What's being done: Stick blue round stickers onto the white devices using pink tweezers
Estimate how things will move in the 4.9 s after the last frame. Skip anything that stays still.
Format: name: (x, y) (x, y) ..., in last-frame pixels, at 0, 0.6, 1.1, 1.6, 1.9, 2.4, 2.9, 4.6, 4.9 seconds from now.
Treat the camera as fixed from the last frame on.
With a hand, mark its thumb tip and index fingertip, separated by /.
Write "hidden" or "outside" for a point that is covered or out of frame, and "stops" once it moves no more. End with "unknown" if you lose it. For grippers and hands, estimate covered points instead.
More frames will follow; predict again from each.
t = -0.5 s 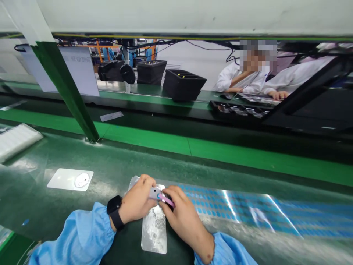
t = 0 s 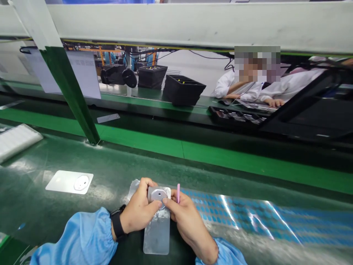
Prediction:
pink tweezers: (178, 194) (176, 195) (169, 207) (168, 221) (173, 227) (167, 228) (170, 226) (202, 172) (175, 188)
white phone-shaped device: (158, 220) (158, 220) (156, 223) (159, 227) (158, 228) (158, 227) (159, 227) (157, 218) (154, 200)
left hand: (159, 204)/(153, 190) (161, 202)/(153, 188) (156, 208)/(157, 191) (156, 212)/(156, 192) (158, 211)/(157, 193) (157, 210)/(153, 192) (157, 210)/(155, 191) (154, 200)/(148, 182) (149, 181)/(140, 169)
right hand: (159, 198)/(161, 200) (162, 194)/(160, 195) (169, 201)/(163, 206) (171, 207)/(164, 209) (171, 209)/(165, 208) (168, 212)/(161, 205) (167, 209)/(161, 204) (181, 169)/(180, 167) (157, 199)/(157, 193)

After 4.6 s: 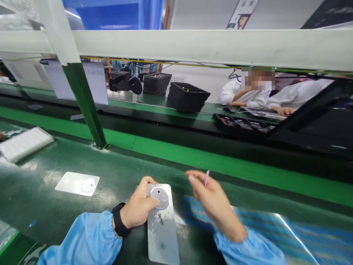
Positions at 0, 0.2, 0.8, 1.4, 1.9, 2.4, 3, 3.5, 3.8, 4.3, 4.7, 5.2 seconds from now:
pink tweezers: (206, 179) (179, 195) (186, 153) (200, 191) (199, 188) (198, 187) (187, 197) (188, 195) (191, 194) stops
white phone-shaped device: (162, 223) (159, 205) (166, 135) stops
white phone-shaped device: (78, 184) (78, 184) (76, 186) (96, 182) (167, 226) (169, 239) (166, 238) (165, 236) (164, 232) stops
blue round sticker: hidden hidden hidden hidden hidden (183, 198) (171, 211) (172, 208) (177, 207) stops
left hand: (158, 205)/(152, 187) (153, 187)/(145, 174) (64, 194)/(77, 177) (98, 178)/(94, 154) (163, 226)/(157, 190) (166, 226)/(170, 209) (170, 228)/(169, 207) (168, 228)/(168, 206) (163, 221)/(168, 201) (160, 215)/(168, 201) (160, 216)/(166, 205) (162, 217)/(165, 211)
right hand: (185, 176)/(184, 174) (161, 204)/(161, 199) (174, 160)/(178, 158) (192, 185)/(187, 190) (185, 187)/(190, 191) (184, 187)/(188, 193) (177, 194)/(179, 204) (177, 192)/(180, 202) (183, 191)/(184, 201) stops

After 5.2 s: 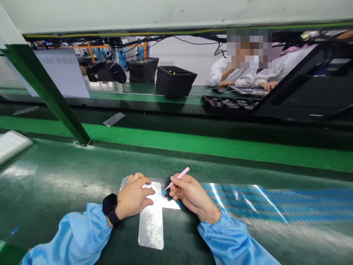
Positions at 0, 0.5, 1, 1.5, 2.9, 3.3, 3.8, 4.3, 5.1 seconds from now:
left hand: (152, 203)/(154, 197) (150, 201)/(154, 197) (151, 202)/(156, 198) (150, 202)/(154, 197) (150, 201)/(153, 199) (149, 200)/(149, 198) (149, 193)/(149, 198) (146, 189)/(151, 191) (148, 193)/(149, 198)

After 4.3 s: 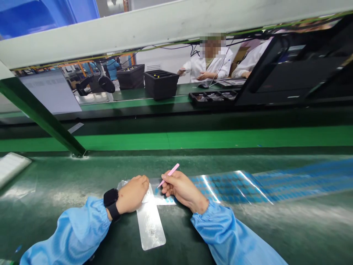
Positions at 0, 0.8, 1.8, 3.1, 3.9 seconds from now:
pink tweezers: (168, 175) (168, 176) (168, 176) (160, 191) (165, 197)
white phone-shaped device: (149, 216) (151, 216) (154, 218) (159, 218) (147, 226)
blue round sticker: (156, 191) (157, 191) (156, 191) (149, 211) (145, 207)
left hand: (142, 190)/(148, 192) (145, 194)/(146, 199) (144, 194)/(146, 198) (144, 189)/(146, 191) (135, 155)/(137, 158)
right hand: (157, 176)/(163, 182) (156, 176)/(162, 183) (156, 176)/(162, 182) (151, 190)/(156, 200) (154, 194)/(158, 201)

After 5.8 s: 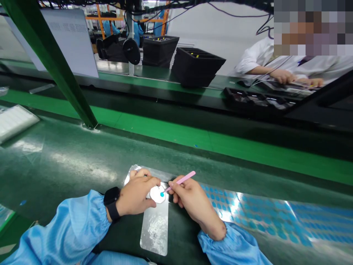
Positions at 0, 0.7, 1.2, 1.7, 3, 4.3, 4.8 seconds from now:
pink tweezers: (180, 181) (180, 182) (179, 181) (184, 181) (158, 204) (166, 196) (169, 210)
white phone-shaped device: (156, 219) (155, 219) (156, 219) (157, 220) (156, 221) (154, 226) (161, 228)
blue round sticker: (162, 194) (162, 193) (162, 194) hidden hidden hidden (169, 201)
left hand: (154, 209)/(159, 188) (155, 208)/(160, 195) (154, 204)/(160, 199) (151, 202)/(161, 198) (151, 199)/(155, 190) (154, 202)/(153, 191) (160, 205)/(150, 193)
right hand: (167, 180)/(169, 189) (168, 181)/(169, 189) (168, 182)/(168, 188) (173, 178)/(174, 186) (169, 205)/(158, 194) (172, 194)/(165, 198) (180, 202)/(168, 204)

